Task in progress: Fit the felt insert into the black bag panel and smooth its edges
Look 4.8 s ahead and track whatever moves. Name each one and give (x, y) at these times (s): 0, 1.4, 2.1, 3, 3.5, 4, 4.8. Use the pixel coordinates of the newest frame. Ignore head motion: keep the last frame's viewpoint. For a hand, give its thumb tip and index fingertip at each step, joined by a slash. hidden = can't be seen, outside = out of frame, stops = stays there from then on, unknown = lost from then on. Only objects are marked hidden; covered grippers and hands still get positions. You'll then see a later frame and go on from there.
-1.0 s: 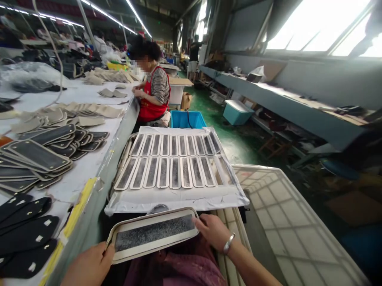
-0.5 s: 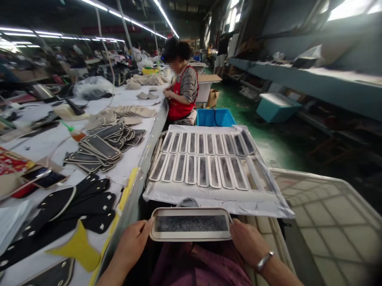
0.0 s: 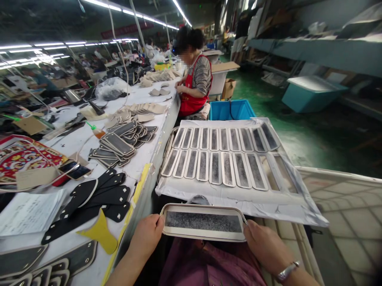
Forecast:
left hand: (162, 216)/(160, 229) (170, 214)/(163, 219) (229, 245)/(236, 231) (235, 266)/(237, 231) (164, 214)/(164, 215) (166, 212)/(166, 211) (226, 229)/(226, 210)
right hand: (246, 227)/(246, 236) (244, 225)/(249, 237) (244, 224)/(248, 236) (236, 223)/(245, 225) (238, 220)/(243, 226) (238, 221)/(246, 223) (232, 213)/(236, 217)

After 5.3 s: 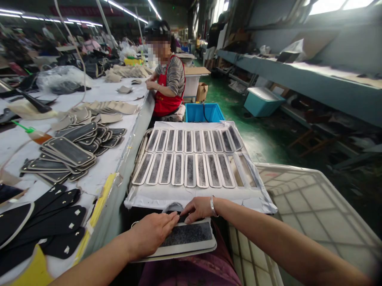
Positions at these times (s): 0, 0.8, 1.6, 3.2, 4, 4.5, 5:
grey felt insert with cream border: (174, 235) (155, 232) (168, 247) (158, 256) (138, 272) (161, 279) (161, 279)
yellow plastic scraper: (35, 270) (35, 270) (35, 270) (35, 270) (35, 270) outside (164, 255)
black bag panel with handle: (172, 221) (158, 220) (168, 230) (160, 244) (156, 270) stops
left hand: (163, 233)/(180, 219) (133, 231)/(152, 219) (186, 261)/(192, 242) (148, 260)/(149, 259) (76, 282)/(58, 265) outside outside
right hand: (186, 225)/(181, 217) (154, 222)/(149, 223) (208, 242)/(201, 224) (167, 273)/(162, 250) (140, 267)/(117, 266) outside (170, 250)/(158, 257)

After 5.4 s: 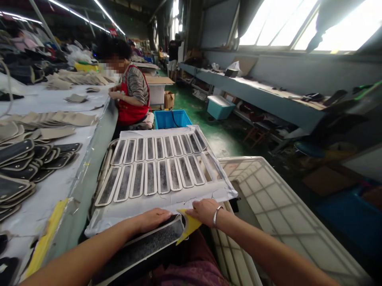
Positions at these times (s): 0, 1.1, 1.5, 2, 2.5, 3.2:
grey felt insert with cream border: (142, 249) (149, 231) (149, 234) (148, 232) (142, 245) (141, 256)
yellow plastic scraper: (189, 225) (184, 207) (184, 206) (185, 216) (203, 216) (197, 241)
black bag panel with handle: (143, 254) (143, 230) (143, 233) (142, 233) (146, 256) (138, 254)
left hand: (173, 211)/(175, 220) (172, 201)/(174, 219) (171, 206)/(171, 223) (172, 211)/(179, 220) (177, 212)/(177, 220) (178, 249)/(183, 210)
right hand: (187, 210)/(195, 211) (173, 200)/(181, 206) (172, 203)/(180, 207) (171, 209)/(179, 214) (195, 202)/(202, 214) (187, 219)/(191, 226)

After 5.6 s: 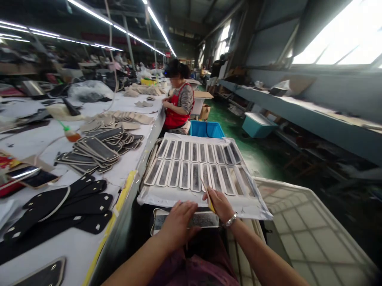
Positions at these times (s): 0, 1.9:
black bag panel with handle: (186, 226) (188, 214)
left hand: (193, 228)/(192, 205) (153, 214)/(156, 210)

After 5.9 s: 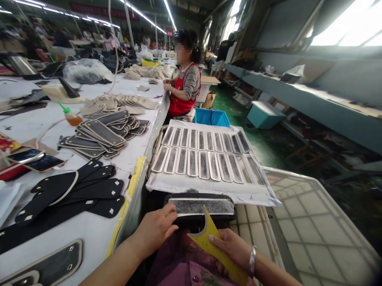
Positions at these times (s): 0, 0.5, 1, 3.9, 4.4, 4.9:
grey felt insert with cream border: (200, 207) (201, 207) (201, 206) (207, 203) (208, 205) (209, 207)
yellow plastic scraper: (216, 246) (198, 242) (181, 239) (174, 232) (181, 237) (188, 242)
black bag panel with handle: (200, 213) (203, 214) (201, 214) (207, 211) (209, 214) (211, 217)
left hand: (173, 226)/(176, 218) (177, 216)/(175, 217) (170, 200)/(167, 193) (167, 190)/(179, 190) (177, 194)/(179, 192) (183, 194)/(179, 196)

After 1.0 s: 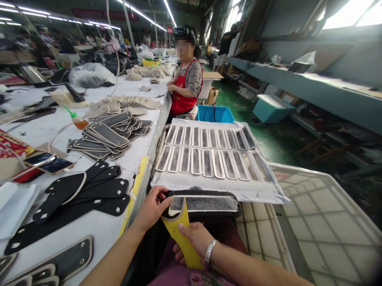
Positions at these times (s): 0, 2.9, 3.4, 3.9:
grey felt insert with cream border: (204, 204) (210, 201) (211, 204) (212, 205)
yellow plastic scraper: (185, 236) (178, 229) (184, 234) (191, 239)
black bag panel with handle: (204, 212) (210, 209) (212, 212) (214, 215)
left hand: (173, 198)/(170, 192) (170, 188)/(181, 189) (180, 193)/(182, 190) (185, 193)/(182, 194)
right hand: (180, 223)/(174, 234) (178, 216)/(167, 230) unknown

